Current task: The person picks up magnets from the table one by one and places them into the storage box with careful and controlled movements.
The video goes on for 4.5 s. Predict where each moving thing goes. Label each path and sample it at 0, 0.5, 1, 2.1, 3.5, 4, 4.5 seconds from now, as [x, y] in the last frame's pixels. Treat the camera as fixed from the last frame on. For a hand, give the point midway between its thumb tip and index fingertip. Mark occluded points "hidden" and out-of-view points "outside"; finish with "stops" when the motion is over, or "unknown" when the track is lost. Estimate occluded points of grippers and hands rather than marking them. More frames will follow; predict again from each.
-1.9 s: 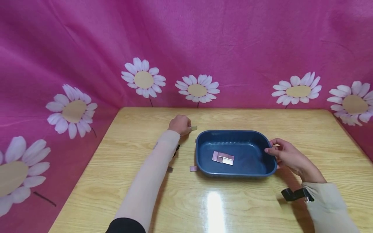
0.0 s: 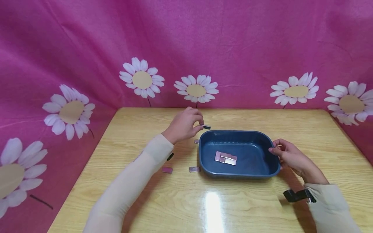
small rectangular silver magnet: [206, 127] [222, 133] [234, 136] [240, 144] hidden hidden hidden
left hand: [204, 127] [219, 130] [232, 133] [239, 140] [237, 141] [226, 134] [208, 127]

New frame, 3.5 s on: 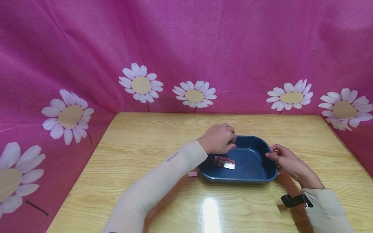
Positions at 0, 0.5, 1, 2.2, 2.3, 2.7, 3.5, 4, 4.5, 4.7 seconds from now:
small rectangular silver magnet: [195, 146] [195, 146] [195, 146] [195, 146] [196, 146] [195, 145] [195, 144] [194, 144] [190, 142] [189, 141]
left hand: [235, 145] [224, 138] [206, 131] [197, 143] [198, 143] [197, 144] [196, 144] [194, 143] [189, 140] [188, 140]

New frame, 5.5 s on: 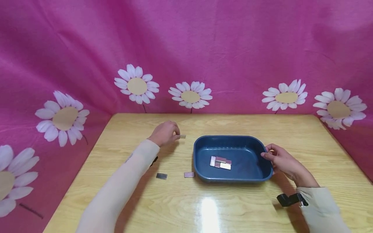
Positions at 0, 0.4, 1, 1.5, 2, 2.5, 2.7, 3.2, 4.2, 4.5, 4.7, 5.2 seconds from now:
small rectangular silver magnet: [182, 137] [182, 130] [188, 129] [192, 130] [201, 133] [208, 136] [209, 138] [211, 139] [215, 142] stops
left hand: [182, 136] [182, 131] [187, 129] [191, 131] [199, 133] [206, 137] [207, 138] [210, 139] [214, 142] [217, 142] stops

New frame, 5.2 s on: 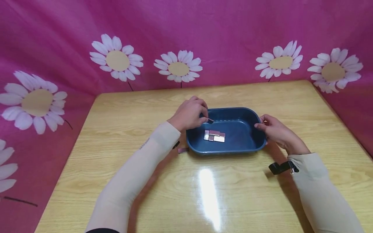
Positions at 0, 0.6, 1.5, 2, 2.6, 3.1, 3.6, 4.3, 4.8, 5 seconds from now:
small rectangular silver magnet: [210, 120] [210, 128] stops
small rectangular silver magnet: [155, 156] [155, 156] [155, 156] [155, 156] [155, 154] [156, 152] [159, 144] [184, 115] [199, 112] [204, 113]
left hand: [209, 120] [212, 123] [179, 119] [156, 130] [157, 148] [158, 151] [160, 142] [184, 116] [198, 113] [202, 114]

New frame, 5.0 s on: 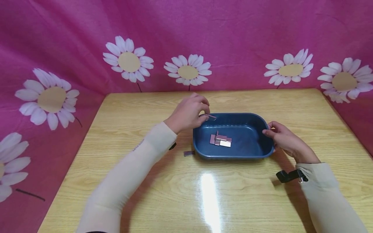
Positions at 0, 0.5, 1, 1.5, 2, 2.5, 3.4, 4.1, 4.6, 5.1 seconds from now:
small rectangular silver magnet: [212, 116] [213, 116] [221, 116] [221, 136] stops
small rectangular silver magnet: [189, 153] [189, 153] [189, 153] [189, 153] [189, 153] [189, 153] [189, 153] [187, 151] [175, 134] [181, 123]
left hand: [210, 117] [211, 117] [218, 118] [220, 118] [204, 119] [196, 122] [186, 148] [186, 151] [176, 136] [181, 125]

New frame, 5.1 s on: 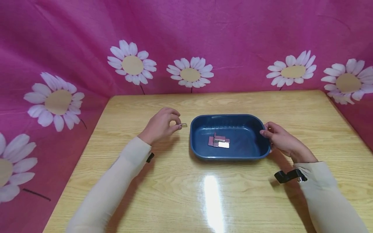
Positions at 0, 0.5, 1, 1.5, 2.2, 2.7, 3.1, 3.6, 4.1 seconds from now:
blue plastic storage box: [230, 137] [223, 138] stops
small rectangular silver magnet: [183, 125] [191, 119] [204, 120] [220, 124] [220, 131] [215, 141] stops
left hand: [184, 127] [191, 121] [203, 121] [218, 125] [219, 130] [216, 124] [206, 123] [188, 119] [177, 122]
right hand: [260, 131] [253, 132] stops

